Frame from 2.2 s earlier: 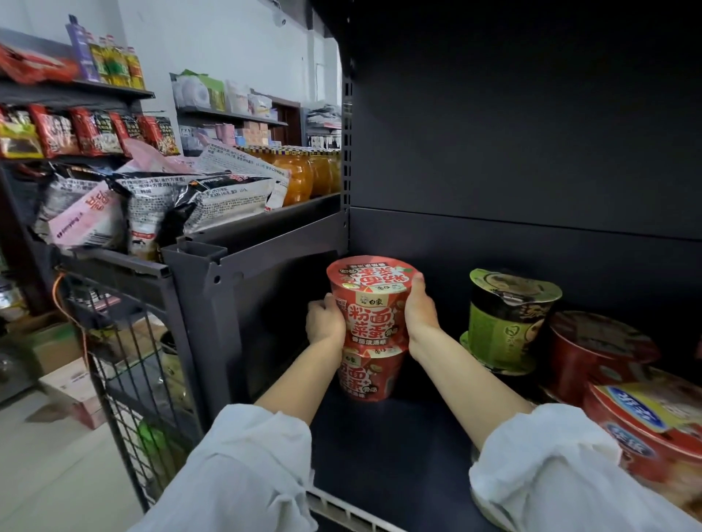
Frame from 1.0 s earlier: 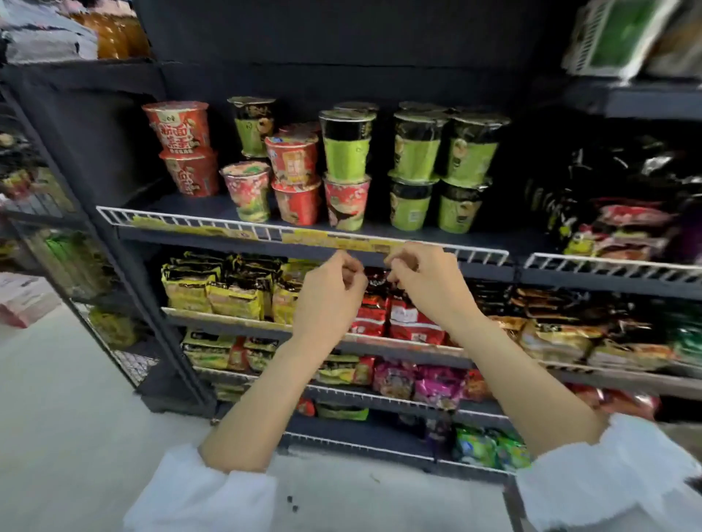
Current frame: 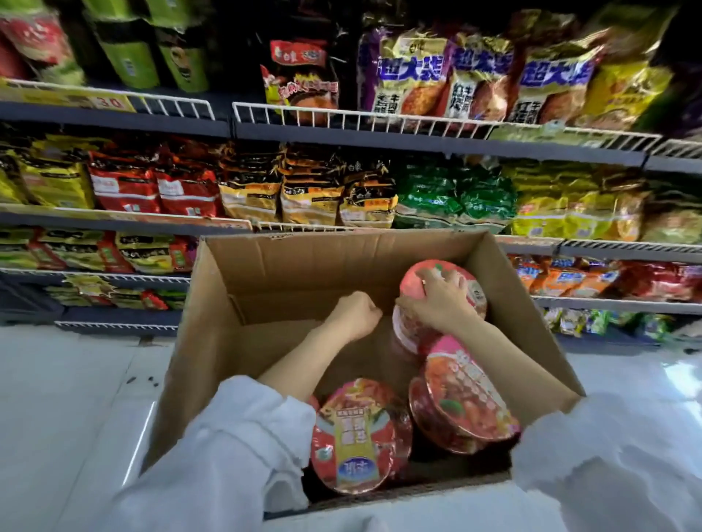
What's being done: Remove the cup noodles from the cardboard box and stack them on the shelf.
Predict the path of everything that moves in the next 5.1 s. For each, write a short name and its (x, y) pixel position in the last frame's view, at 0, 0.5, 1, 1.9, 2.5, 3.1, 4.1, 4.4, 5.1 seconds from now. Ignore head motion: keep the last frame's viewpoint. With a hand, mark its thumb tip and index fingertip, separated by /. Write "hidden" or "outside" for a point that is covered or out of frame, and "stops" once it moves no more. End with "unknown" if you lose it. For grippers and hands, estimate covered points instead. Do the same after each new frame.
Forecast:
red noodle bowl with white lettering: (439, 298) (441, 297) (387, 304) (339, 284) (58, 147) outside outside outside outside
pink noodle bowl: (411, 335) (411, 335) (385, 352) (343, 338) (139, 298) outside outside outside outside
left hand: (374, 310)/(375, 323) (392, 333)/(399, 344) (347, 327)/(355, 334) (283, 281)/(301, 306) outside/(63, 194) outside outside outside outside
right hand: (397, 298)/(421, 271) (414, 293)/(451, 259) (396, 288)/(416, 277) (372, 259)/(354, 276) (126, 58)/(76, 120) outside outside outside outside

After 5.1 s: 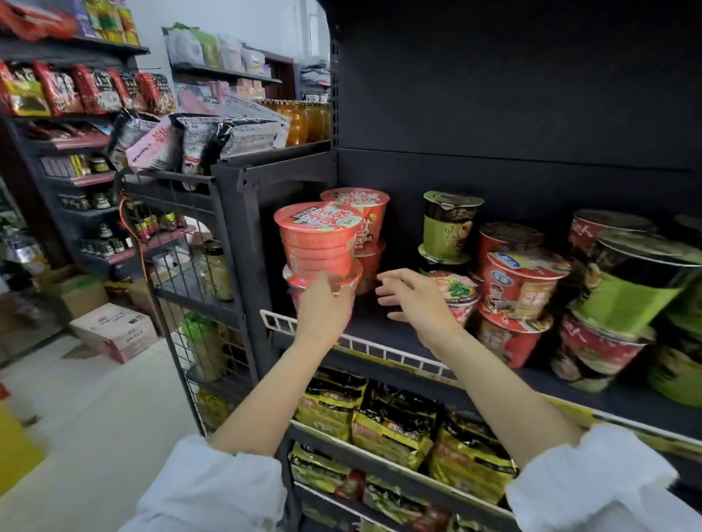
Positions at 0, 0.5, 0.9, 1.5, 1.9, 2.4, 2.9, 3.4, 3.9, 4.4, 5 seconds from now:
pink noodle bowl: (303, 292) (322, 298) stops
left hand: (344, 283)/(339, 276) outside unknown
right hand: (387, 277)/(375, 276) outside unknown

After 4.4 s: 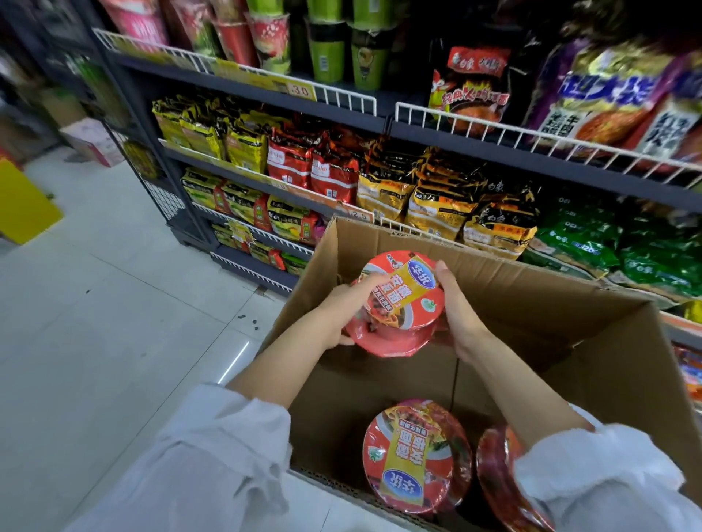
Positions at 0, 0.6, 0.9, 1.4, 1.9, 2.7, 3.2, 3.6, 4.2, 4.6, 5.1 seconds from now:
small red noodle cup with yellow and blue label: (401, 291) (214, 66) (58, 48) (57, 2) outside outside outside stops
red noodle bowl with white lettering: (388, 335) (232, 172) (113, 140) (91, 66) outside outside outside outside outside outside outside
left hand: (396, 274)/(371, 292) (155, 19)/(189, 82) outside/(9, 61) outside outside outside outside outside outside outside outside
right hand: (438, 265)/(411, 285) (284, 111)/(270, 125) (118, 57)/(132, 61) (110, 22)/(99, 36) outside outside outside outside outside outside outside

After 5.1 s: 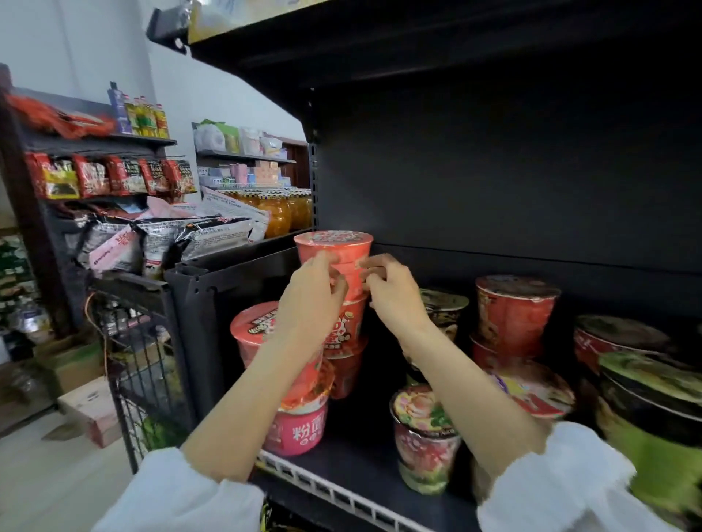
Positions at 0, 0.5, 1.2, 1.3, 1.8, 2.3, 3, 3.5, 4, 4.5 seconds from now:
left hand: (338, 274)/(340, 261) outside unknown
right hand: (370, 275)/(356, 266) outside unknown

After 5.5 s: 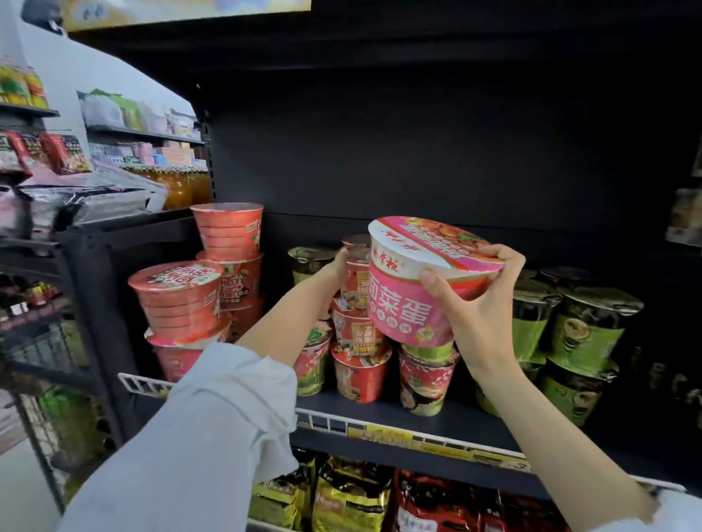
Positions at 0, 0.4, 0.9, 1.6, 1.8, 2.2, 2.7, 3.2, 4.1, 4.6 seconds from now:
small red noodle cup with yellow and blue label: (354, 282) (369, 279) (387, 276) stops
pink noodle bowl: (428, 281) (319, 307) (220, 341) (233, 343) (249, 337) (256, 339) (255, 338) (261, 349) stops
left hand: (346, 247)/(346, 279) (251, 258)/(282, 271) (211, 343)/(207, 298) (253, 337)/(216, 311) (274, 335)/(231, 313) (269, 346)/(258, 324) (272, 343)/(271, 327) (404, 408)/(405, 408) unknown
right hand: (423, 277)/(474, 247) (312, 305)/(361, 271) (232, 355)/(254, 302) (294, 348)/(293, 329) (301, 351)/(302, 332) (303, 352)/(306, 329) (304, 352)/(302, 326) (454, 432)/(442, 422) unknown

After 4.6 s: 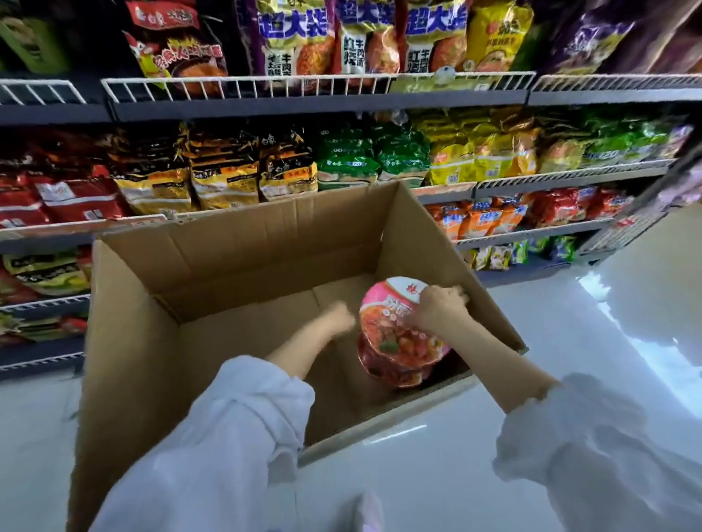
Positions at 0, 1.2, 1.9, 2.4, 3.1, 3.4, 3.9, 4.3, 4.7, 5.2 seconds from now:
pink noodle bowl: (404, 321) (349, 316) (382, 243) (159, 91) hidden hidden outside outside outside outside
pink noodle bowl: (392, 365) (353, 370) (320, 308) (149, 220) outside outside hidden outside outside outside
left hand: (345, 320)/(347, 335) (319, 345)/(322, 350) (301, 322)/(294, 310) (87, 245)/(80, 197) unknown
right hand: (397, 314)/(431, 293) (360, 316)/(365, 306) (393, 245)/(395, 240) (227, 116)/(240, 122) outside outside outside outside outside outside

